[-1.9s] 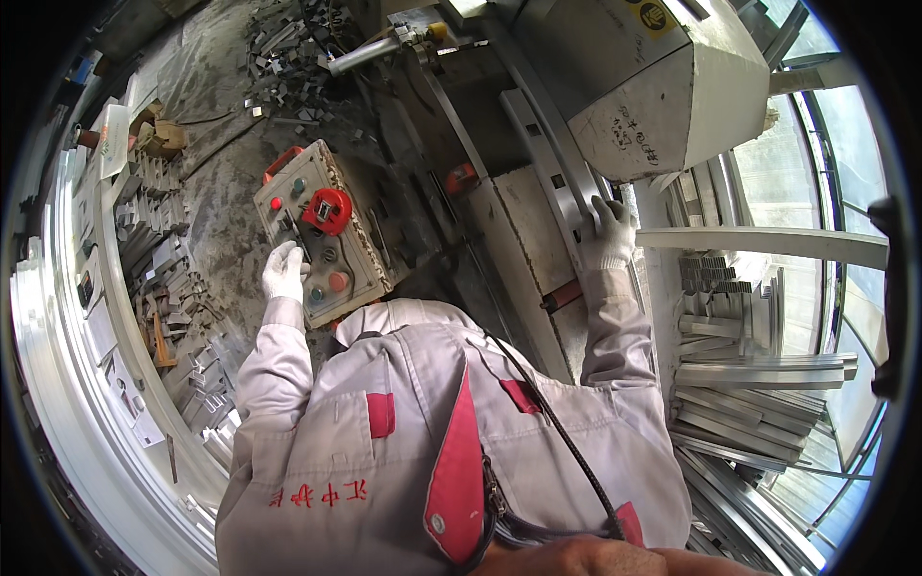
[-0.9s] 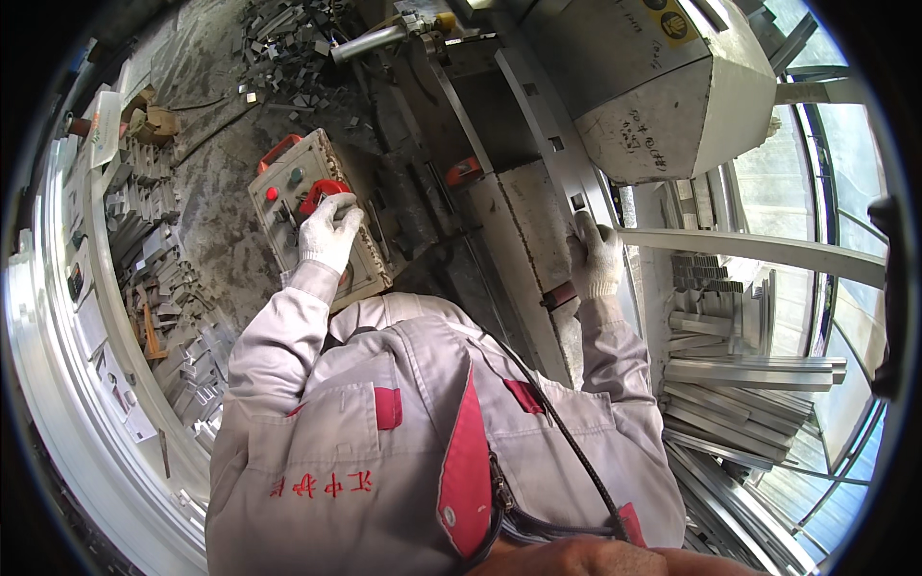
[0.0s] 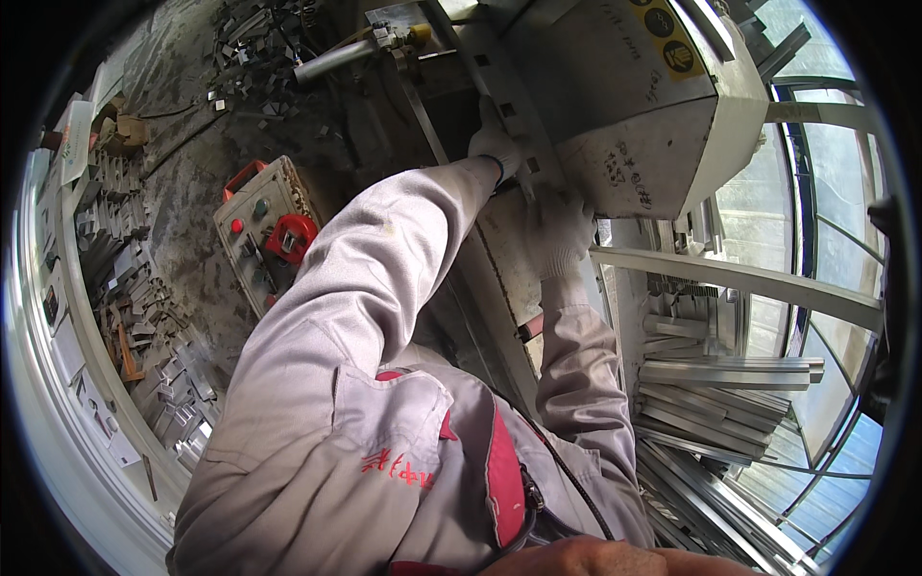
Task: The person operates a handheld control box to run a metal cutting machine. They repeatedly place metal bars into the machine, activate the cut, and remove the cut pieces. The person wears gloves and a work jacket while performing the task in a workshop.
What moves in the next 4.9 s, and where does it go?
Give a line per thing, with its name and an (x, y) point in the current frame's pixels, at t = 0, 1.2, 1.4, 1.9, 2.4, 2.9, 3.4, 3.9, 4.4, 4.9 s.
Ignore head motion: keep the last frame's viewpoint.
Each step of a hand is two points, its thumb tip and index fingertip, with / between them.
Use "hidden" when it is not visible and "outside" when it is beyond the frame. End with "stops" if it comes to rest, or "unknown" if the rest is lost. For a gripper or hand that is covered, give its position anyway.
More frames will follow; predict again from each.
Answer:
metal bar with square holes: (511, 118) (524, 148) (523, 148) (527, 152) (519, 135) (520, 125) stops
left hand: (529, 140)/(482, 100) (529, 134)/(501, 101) (515, 141)/(512, 117) (525, 145)/(514, 109) (462, 232)/(453, 199) (255, 255)/(246, 254) (250, 248)/(244, 241) (274, 299)/(268, 304) stops
right hand: (535, 206)/(551, 185) (547, 271)/(557, 220) (556, 266)/(555, 219) (572, 254)/(557, 224) (572, 252)/(558, 222) (573, 252)/(556, 217) (573, 254)/(556, 219) (561, 241)/(551, 217) (555, 233)/(545, 205) (550, 224)/(546, 201)

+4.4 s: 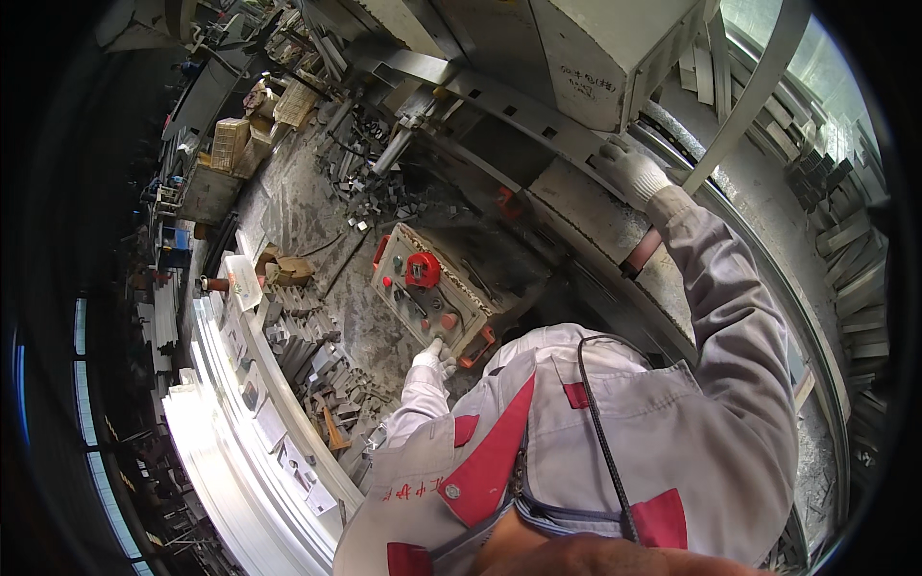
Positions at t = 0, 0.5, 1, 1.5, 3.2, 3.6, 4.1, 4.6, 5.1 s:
metal bar with square holes: (521, 117) (524, 119) (527, 121) (564, 137) (584, 143) stops

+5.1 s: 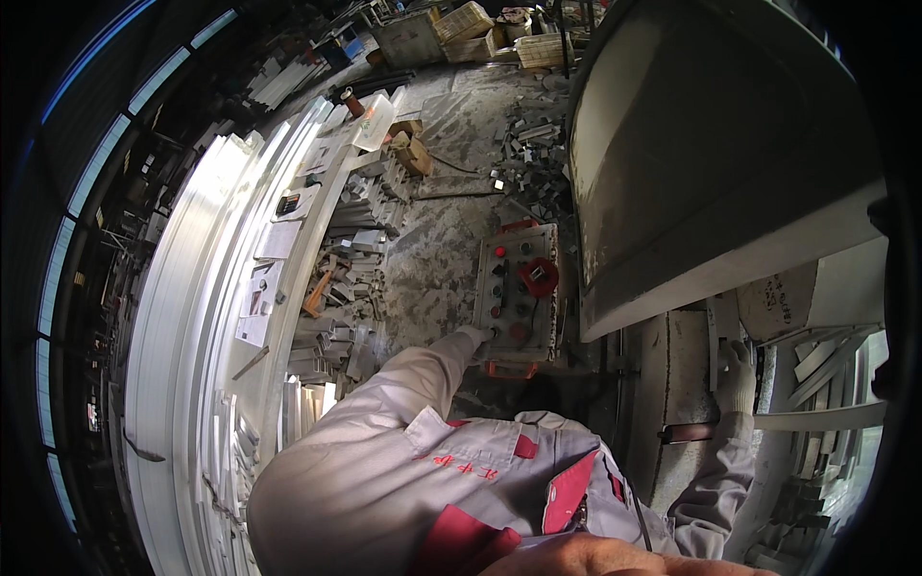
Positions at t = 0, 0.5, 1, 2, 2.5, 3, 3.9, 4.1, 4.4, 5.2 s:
metal bar with square holes: (728, 317) (726, 316) (727, 314) (722, 305) (715, 294) (715, 287) (718, 302) (721, 300) (723, 304) (703, 252)
left hand: (490, 331)/(487, 338) (494, 329)/(488, 337) (494, 327)/(490, 336) (490, 317)/(489, 334) (493, 318)/(492, 333) (499, 317)/(495, 335) (499, 335)/(496, 348) (493, 336)/(492, 351) (487, 339)/(485, 354) (481, 316)/(480, 318)
right hand: (728, 368)/(727, 345) (727, 369)/(725, 345) (726, 373)/(725, 349) (727, 380)/(725, 355) (723, 400)/(722, 373) (710, 424)/(723, 376) (680, 393)/(696, 362) (701, 380)/(729, 354) (710, 381)/(744, 358) (700, 227)/(725, 213)

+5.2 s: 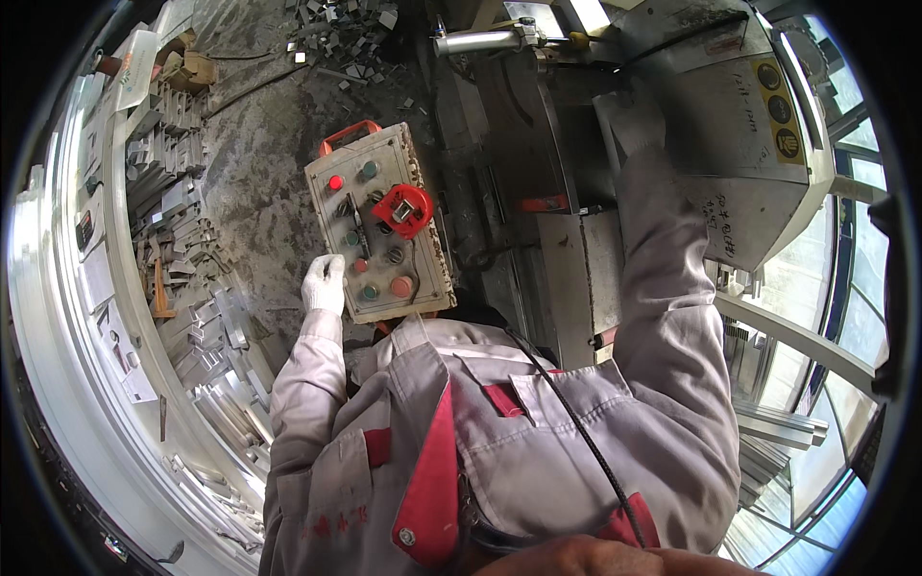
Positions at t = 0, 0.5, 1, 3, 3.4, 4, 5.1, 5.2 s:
metal bar with square holes: (606, 127) (606, 127) (606, 127) (606, 127) (642, 227) (618, 198) (617, 170) (616, 168)
short metal offcut: (589, 17) (585, 9) (569, 37) (201, 332) hidden hidden hidden hidden
left hand: (340, 257)/(338, 257) (348, 204)/(336, 214) (356, 194)/(347, 200) (194, 352)/(206, 350) (258, 355)/(264, 349) (348, 239)/(339, 222) (639, 172)/(606, 125) (638, 172)/(602, 126)
right hand: (605, 101)/(636, 84) (592, 57)/(614, 61) (575, 71)/(590, 44) (518, 314)/(537, 289) (602, 318)/(635, 304) (622, 306)/(661, 274) (634, 266)/(651, 239) (644, 263)/(653, 241)

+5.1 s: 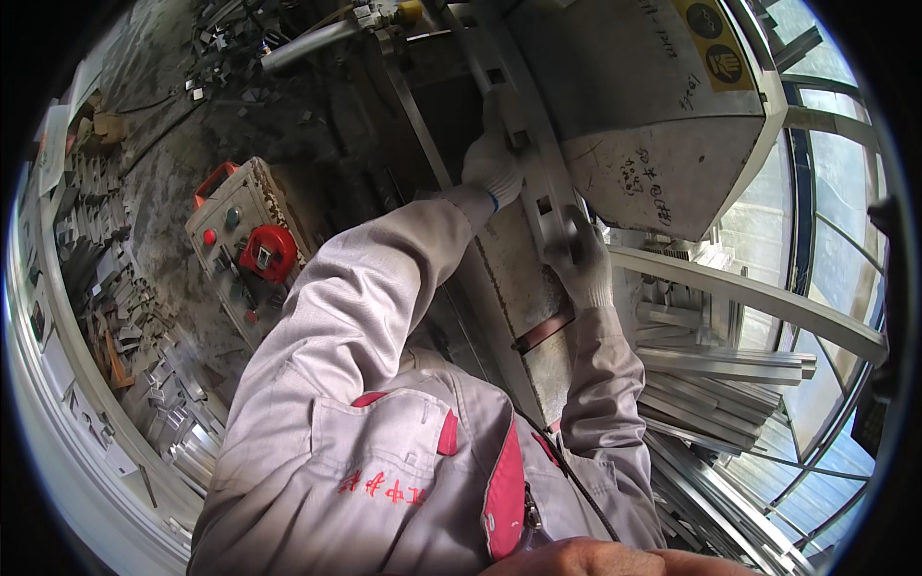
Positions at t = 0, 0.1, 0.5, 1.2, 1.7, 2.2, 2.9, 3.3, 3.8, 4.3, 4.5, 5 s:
metal bar with square holes: (521, 141) (521, 138) (521, 136) (522, 136) (524, 136) (523, 136) (525, 131) (523, 126) (523, 111) stops
left hand: (538, 139)/(489, 93) (536, 138)/(486, 96) (533, 138)/(484, 92) (529, 130)/(488, 86) (532, 131)/(488, 83) (535, 136)/(489, 85) (524, 139)/(497, 111) (408, 301)/(390, 264) (234, 270)/(226, 268) (232, 244)/(224, 242) (229, 248)/(222, 241) (240, 284)/(233, 288)
right hand: (554, 249)/(571, 213) (566, 243)/(575, 214) (578, 228)/(574, 214) (583, 221)/(575, 215) (550, 257)/(562, 219) (561, 242)/(560, 212) (564, 235)/(563, 203) (563, 227)/(564, 194) stops

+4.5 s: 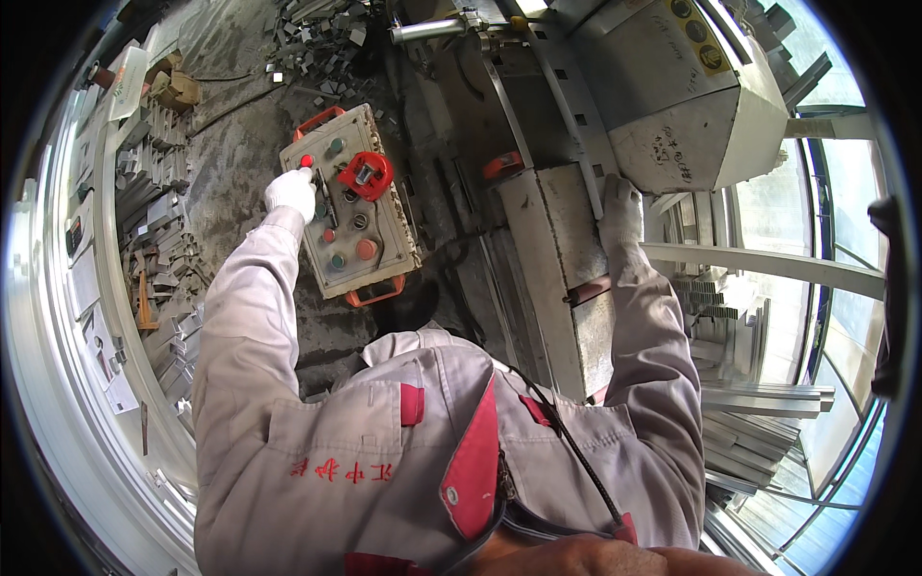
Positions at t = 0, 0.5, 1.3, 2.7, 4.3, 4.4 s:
metal bar with square holes: (579, 115) (574, 114) (570, 109) (607, 183) stops
left hand: (312, 187)/(305, 182) (312, 223)/(303, 227) (333, 249)/(330, 263) (346, 242)/(349, 257) (354, 239)/(349, 273) (354, 240)/(349, 273)
right hand: (611, 209)/(611, 178) (609, 207)/(607, 176) (605, 193)/(605, 171) (617, 202)/(615, 169) (621, 187)/(621, 156) (621, 187)/(621, 156)

